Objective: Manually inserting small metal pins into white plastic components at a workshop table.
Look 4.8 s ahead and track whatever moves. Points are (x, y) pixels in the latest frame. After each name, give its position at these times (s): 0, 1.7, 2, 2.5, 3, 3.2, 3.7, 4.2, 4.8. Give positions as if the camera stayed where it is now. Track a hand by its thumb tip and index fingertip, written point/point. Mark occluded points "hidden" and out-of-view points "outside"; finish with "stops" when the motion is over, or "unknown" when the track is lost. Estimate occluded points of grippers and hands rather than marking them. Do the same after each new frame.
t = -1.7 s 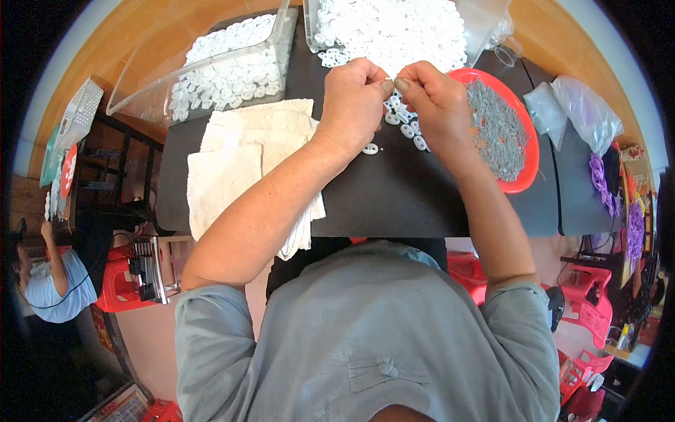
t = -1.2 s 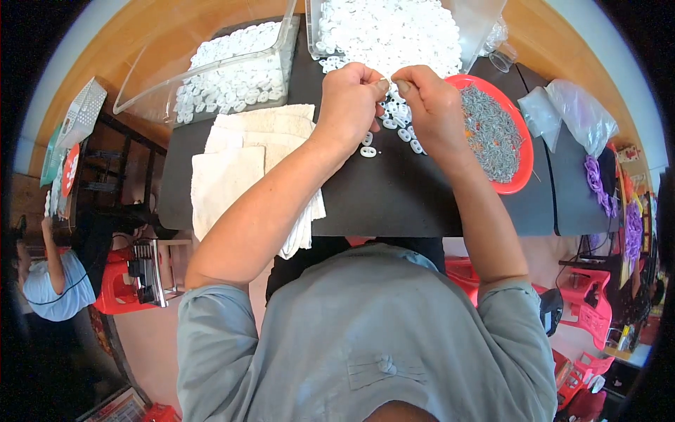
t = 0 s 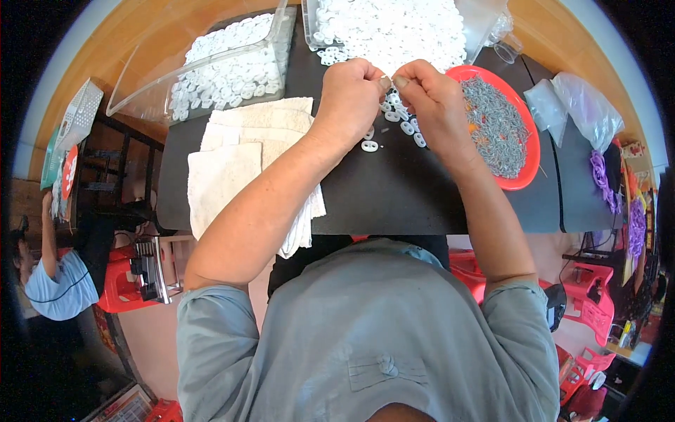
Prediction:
small metal pin: (393, 79) hidden hidden hidden (410, 201) (410, 201) hidden hidden (416, 124)
left hand: (387, 81)/(383, 91) (385, 62)/(385, 72) (376, 60)/(375, 72) (374, 62)/(368, 73) (374, 62)/(367, 76) (375, 62)/(368, 76) (374, 63)/(367, 76) (375, 65)/(372, 78) (387, 70)/(387, 78)
right hand: (399, 79)/(399, 82) (403, 155)/(402, 149) (431, 199)/(421, 187) (430, 205)/(419, 188) (424, 213)/(418, 194) (424, 213)/(417, 196) (424, 217)/(417, 198) (423, 235)/(425, 217) (427, 137)/(423, 128)

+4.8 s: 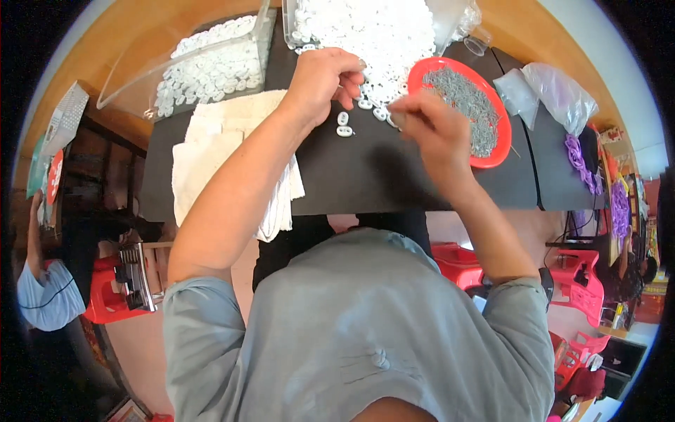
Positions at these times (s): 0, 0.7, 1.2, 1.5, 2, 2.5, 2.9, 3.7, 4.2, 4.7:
small metal pin: (389, 109) hidden hidden hidden (374, 79) (373, 79) (370, 79) hidden hidden hidden
left hand: (361, 62)/(361, 70) (367, 69)/(366, 76) (367, 72)/(364, 74) (367, 74)/(360, 76) (364, 74)/(360, 72) (367, 79)/(362, 79) (361, 72)/(363, 71) (364, 72)/(365, 78) (366, 70)/(369, 73) (364, 65)/(363, 64)
right hand: (399, 120)/(396, 112) (388, 70)/(377, 59) (381, 74)/(374, 57) (380, 74)/(373, 58) (381, 77)/(373, 60) (379, 75)/(369, 62) (379, 76)/(370, 59) (381, 72)/(377, 61) (380, 71)/(380, 67) (375, 67)/(369, 71)

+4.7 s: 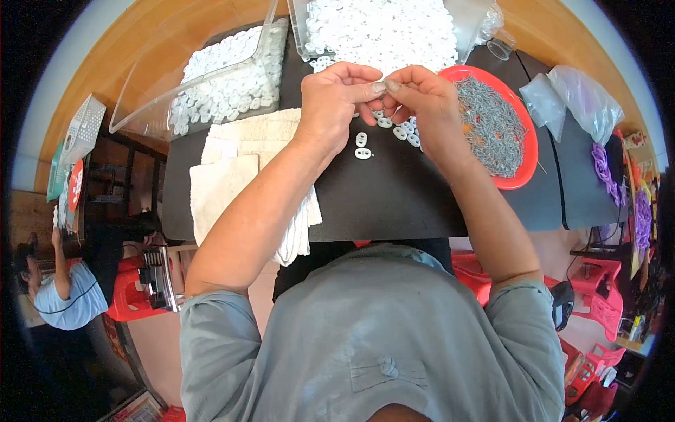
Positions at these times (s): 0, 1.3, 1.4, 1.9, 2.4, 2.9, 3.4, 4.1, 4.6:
left hand: (380, 80)/(379, 78) (379, 84)/(380, 87) (379, 85)/(380, 88) (377, 86)/(376, 91) (383, 88)/(381, 93) (383, 94)/(380, 99) (382, 95)/(379, 103) (376, 93)/(374, 100) (377, 101)/(371, 108)
right hand: (392, 81)/(385, 86) (393, 86)/(396, 88) (392, 86)/(396, 88) (384, 86)/(387, 86) (396, 87)/(394, 84) (397, 90)/(397, 87) (391, 94)/(391, 91) stops

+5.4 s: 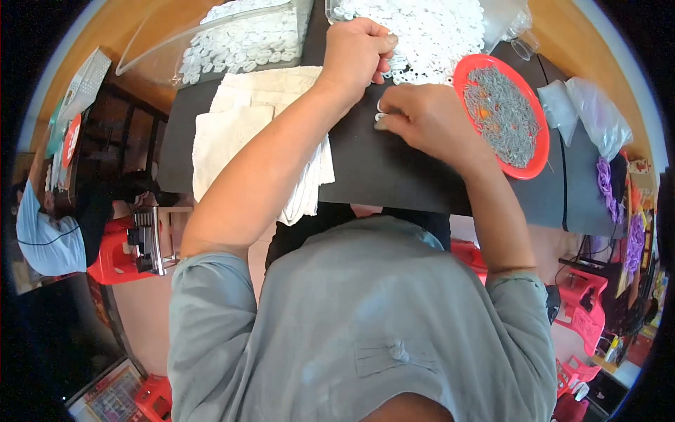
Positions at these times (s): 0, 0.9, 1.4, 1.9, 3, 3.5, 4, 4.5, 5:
white oval plastic piece: hidden (409, 43) (406, 39) (407, 41) (418, 56) (420, 60) (419, 54) stops
white oval plastic piece with pin: (380, 118) (390, 81) hidden hidden hidden hidden hidden hidden hidden
left hand: (398, 38)/(393, 43) (403, 41)/(409, 50) (399, 35)/(408, 39) (400, 39)/(407, 41) (412, 53)/(414, 61) (420, 57)/(419, 65) (410, 49)/(409, 58) stops
right hand: (388, 116)/(392, 107) (398, 77)/(389, 81) (390, 82)/(386, 74) (391, 85)/(386, 71) (437, 59)/(434, 52) (433, 61)/(431, 60) (438, 56)/(433, 50) (439, 57)/(433, 42) (438, 58)/(433, 43)

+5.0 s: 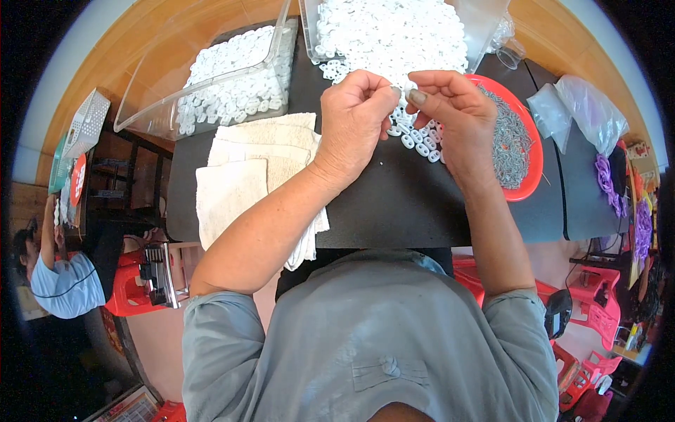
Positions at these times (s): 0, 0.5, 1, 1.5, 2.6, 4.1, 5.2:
white oval plastic piece: (404, 92) (406, 88) (413, 91) (415, 99) (407, 113) (403, 101) (409, 110)
left hand: (394, 91)/(393, 98) (395, 89)/(397, 95) (414, 102)/(410, 84) (419, 113)/(420, 89) (423, 124)/(413, 107) (397, 102)/(392, 111) (421, 124)/(416, 102)
right hand: (418, 93)/(412, 77) (418, 91)/(408, 88) (427, 87)/(416, 93) (427, 95)/(419, 105) (418, 105)/(414, 121) (417, 94)/(409, 104) (421, 102)/(411, 118)

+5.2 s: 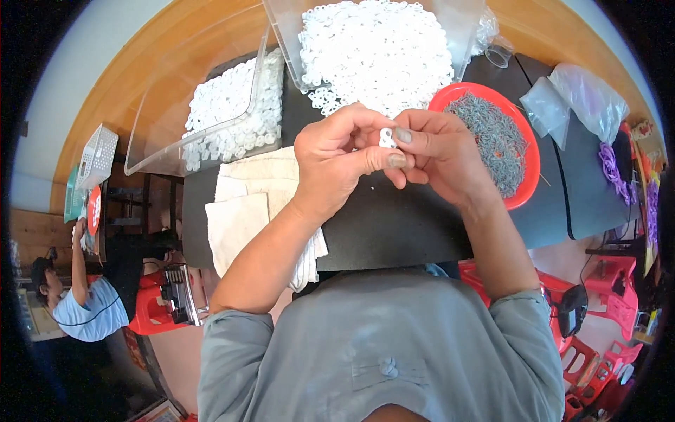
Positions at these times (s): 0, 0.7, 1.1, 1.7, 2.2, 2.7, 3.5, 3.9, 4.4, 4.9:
white oval plastic piece: (387, 138) (381, 141) (401, 112) (387, 119) (390, 122) (440, 116) hidden hidden hidden hidden
left hand: (398, 151)/(392, 130) (395, 153)/(384, 138) (384, 123)/(385, 119) (377, 125)/(378, 132) (383, 134)/(380, 137) (369, 126)/(370, 131) (369, 132)/(368, 134) (359, 121)/(357, 123) (352, 120)/(348, 121) (351, 111)/(350, 112)
right hand: (398, 128)/(391, 144) (394, 135)/(391, 151) (409, 109)/(403, 120) (395, 121)/(390, 122) (394, 123)/(391, 117) (447, 113)/(442, 107) (461, 17)/(457, 14) outside (457, 121)/(460, 106) (460, 116)/(464, 112)

